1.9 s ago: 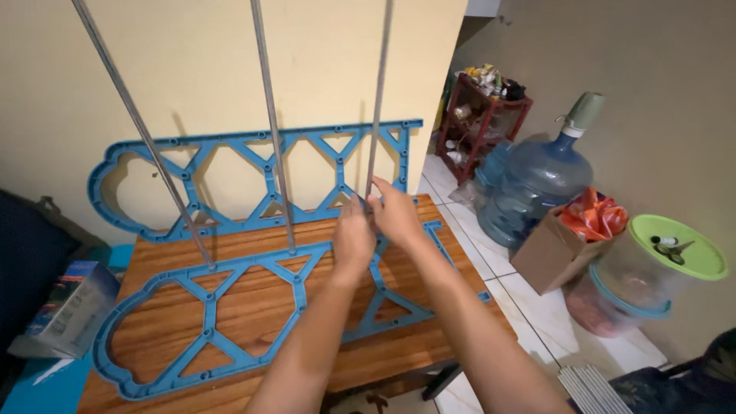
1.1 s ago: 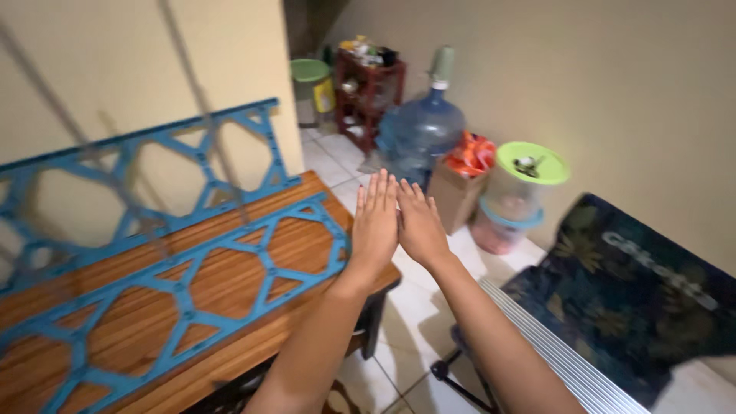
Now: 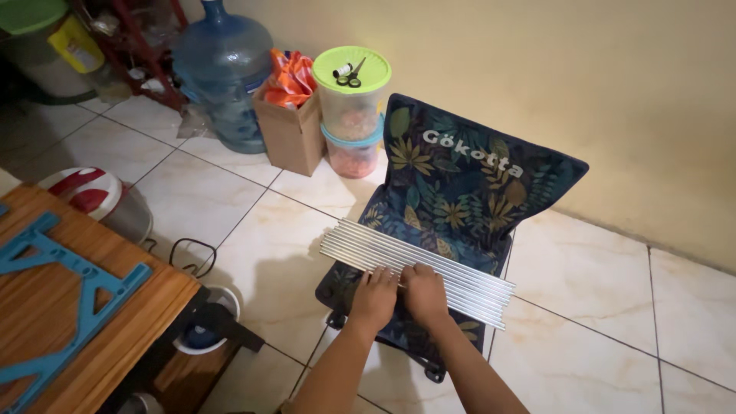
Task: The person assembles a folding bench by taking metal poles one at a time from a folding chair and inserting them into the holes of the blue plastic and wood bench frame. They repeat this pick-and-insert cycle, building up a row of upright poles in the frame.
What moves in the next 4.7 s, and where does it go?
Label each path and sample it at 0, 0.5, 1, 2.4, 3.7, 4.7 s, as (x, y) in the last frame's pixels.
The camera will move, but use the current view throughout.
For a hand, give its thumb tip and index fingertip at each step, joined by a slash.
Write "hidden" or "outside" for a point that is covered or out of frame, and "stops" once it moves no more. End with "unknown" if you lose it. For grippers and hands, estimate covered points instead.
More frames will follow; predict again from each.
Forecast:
silver metal pole: (412, 286) (409, 294) (306, 229) outside outside outside
left hand: (391, 289)/(395, 274) (379, 295)/(382, 282) (332, 245)/(315, 227) (12, 225)/(14, 205) (14, 200)/(20, 201) (23, 203)/(38, 205)
right hand: (406, 284)/(405, 279) (408, 288)/(408, 284) (333, 250)/(340, 249) outside outside outside

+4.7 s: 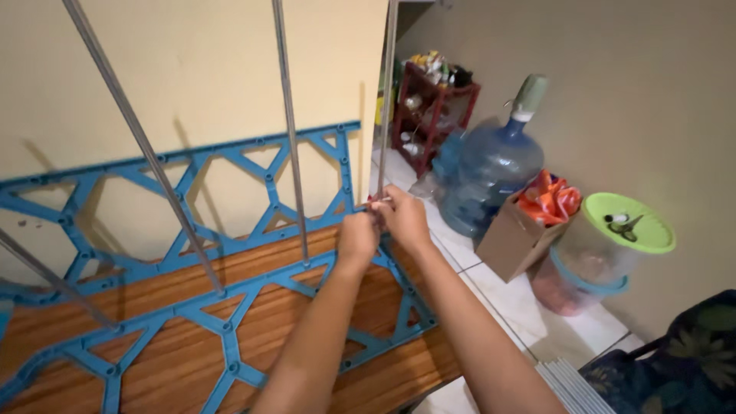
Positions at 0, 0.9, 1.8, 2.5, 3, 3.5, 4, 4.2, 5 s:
silver metal pole: (386, 106) (394, 120) stops
left hand: (376, 221)/(379, 225) (307, 267)/(294, 254) (307, 264)/(301, 256) (320, 267)/(299, 229) (440, 293)/(436, 250) (557, 363)/(572, 328) outside outside outside
right hand: (375, 203)/(377, 201) (298, 231)/(297, 206) (300, 225)/(306, 220) (336, 251)/(352, 214) (438, 290)/(459, 252) (584, 371)/(615, 342) outside outside outside

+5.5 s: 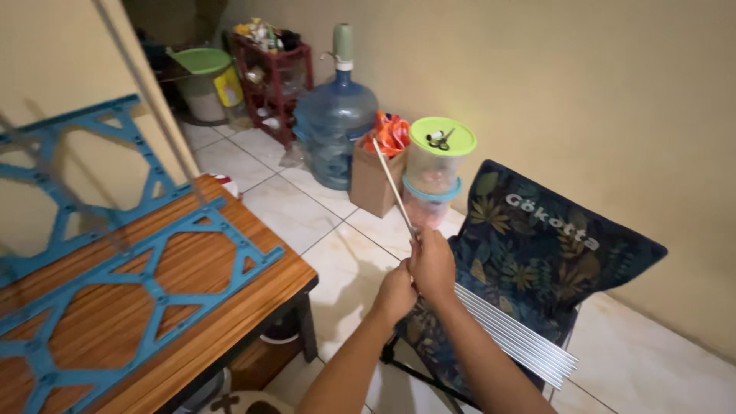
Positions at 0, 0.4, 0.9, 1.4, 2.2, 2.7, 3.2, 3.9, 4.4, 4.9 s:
silver metal pole: (409, 227) (323, 163) (193, 79) (174, 67) (164, 75) (158, 77) (135, 86) (165, 94) (168, 96) (154, 91)
left hand: (418, 279)/(416, 259) (365, 237)/(365, 224) (246, 184)/(249, 179) (222, 212)/(221, 202) (227, 228)/(223, 215) (227, 224)/(223, 216) (229, 220)/(223, 216) (230, 206)/(228, 202) (224, 208)/(229, 206) (212, 209)/(214, 207)
right hand: (413, 243)/(419, 240) (336, 172)/(341, 164) (236, 169)/(240, 165) (211, 171)/(213, 168) (207, 173)/(209, 169) (204, 177)/(204, 172) (201, 180)/(202, 174) (208, 189)/(215, 186) (206, 192)/(222, 183) (202, 195)/(210, 174)

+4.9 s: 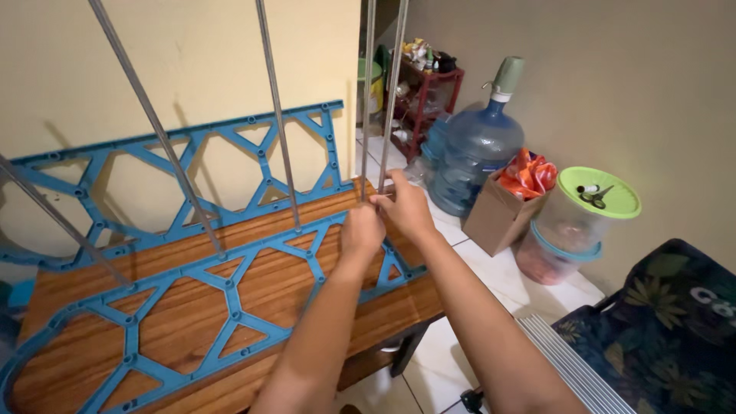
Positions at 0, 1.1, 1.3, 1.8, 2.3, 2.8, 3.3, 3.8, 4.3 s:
silver metal pole: (391, 103) (405, 92) stops
silver metal pole: hidden hidden hidden outside outside (568, 315) (512, 214) (379, 120) (318, 99)
left hand: (374, 212)/(375, 210) (555, 328)/(567, 304) (568, 364)/(580, 344) (567, 410)/(566, 398) outside/(566, 397) (567, 353)/(575, 324) (509, 263)/(525, 226) (365, 213)/(362, 175) (314, 231)/(312, 211)
right hand: (374, 198)/(386, 181) (559, 328)/(571, 305) (579, 366)/(588, 343) (589, 413)/(593, 402) outside/(597, 412) (575, 345)/(579, 340) (514, 250)/(520, 239) (377, 169)/(387, 163) (311, 159)/(323, 151)

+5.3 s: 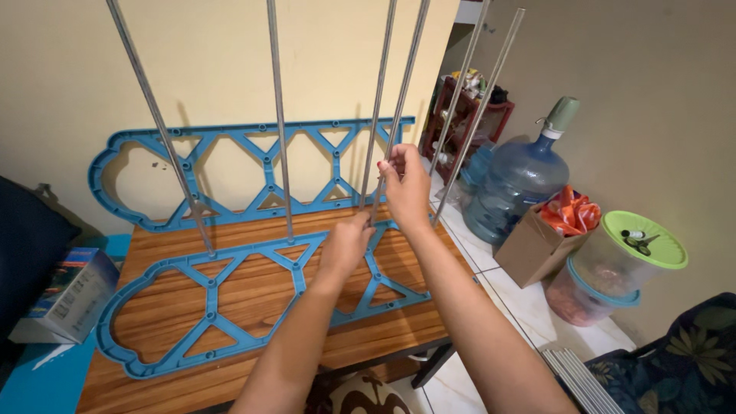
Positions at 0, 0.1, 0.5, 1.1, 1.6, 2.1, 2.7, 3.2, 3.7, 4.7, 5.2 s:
silver metal pole: (399, 109) (400, 110) (401, 109) (397, 117) (396, 119) (395, 119) (386, 123) stops
left hand: (375, 230)/(371, 217) (375, 228)/(371, 218) (376, 230)/(373, 220) (383, 231)/(376, 228) (378, 226)/(373, 226) (380, 231)/(374, 228) (399, 207)/(390, 177) (515, 265)/(522, 232) (596, 370)/(615, 346) outside outside/(585, 387)
right hand: (382, 162)/(391, 157) (382, 163)/(391, 157) (384, 166)/(394, 159) (381, 189)/(378, 185) (377, 186)/(378, 183) (380, 190)/(382, 185) (399, 201)/(404, 180) (512, 265)/(518, 240) (605, 374)/(615, 350) outside outside

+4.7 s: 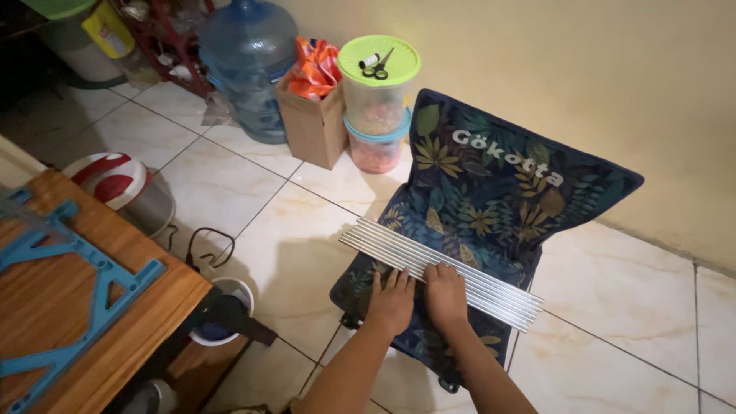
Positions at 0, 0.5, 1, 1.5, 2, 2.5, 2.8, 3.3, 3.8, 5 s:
silver metal pole: (432, 285) (402, 270) (251, 205) outside outside outside outside outside outside outside
left hand: (406, 299)/(410, 277) (389, 289)/(381, 253) (285, 254)/(248, 194) outside outside outside outside outside outside outside
right hand: (430, 280)/(429, 276) (404, 270)/(408, 265) (287, 218)/(291, 209) outside outside outside outside outside outside outside

